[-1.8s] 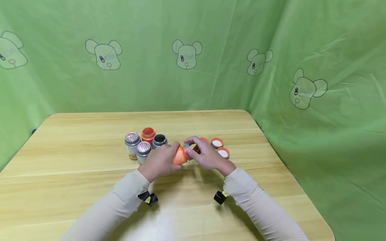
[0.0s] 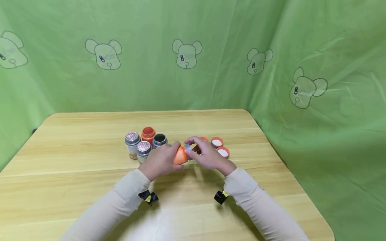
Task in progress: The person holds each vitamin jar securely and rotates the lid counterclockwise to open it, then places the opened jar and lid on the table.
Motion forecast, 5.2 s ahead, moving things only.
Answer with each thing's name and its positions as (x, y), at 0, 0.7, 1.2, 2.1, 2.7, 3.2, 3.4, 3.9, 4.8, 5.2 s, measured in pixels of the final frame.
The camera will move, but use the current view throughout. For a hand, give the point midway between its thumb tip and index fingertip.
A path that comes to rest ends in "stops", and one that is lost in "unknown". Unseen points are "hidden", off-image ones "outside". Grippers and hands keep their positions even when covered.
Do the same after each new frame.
orange lid with gray band: (188, 151) (188, 151) (189, 151) (189, 151) (190, 150) (190, 150) (190, 151) (190, 151) (193, 150) (202, 142)
right hand: (195, 147) (194, 147) (195, 147) (195, 145) (195, 146) (196, 145) (195, 144) (195, 147) (198, 148) (207, 140)

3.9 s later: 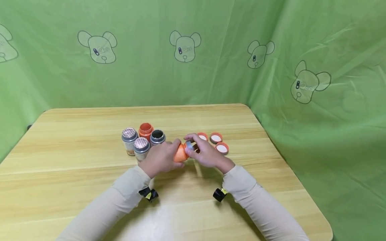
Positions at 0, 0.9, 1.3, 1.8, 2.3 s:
orange lid with gray band: (189, 148) (192, 147) (201, 138) (208, 128) (211, 128)
right hand: (194, 144) (196, 144) (206, 137) (218, 129) (221, 130)

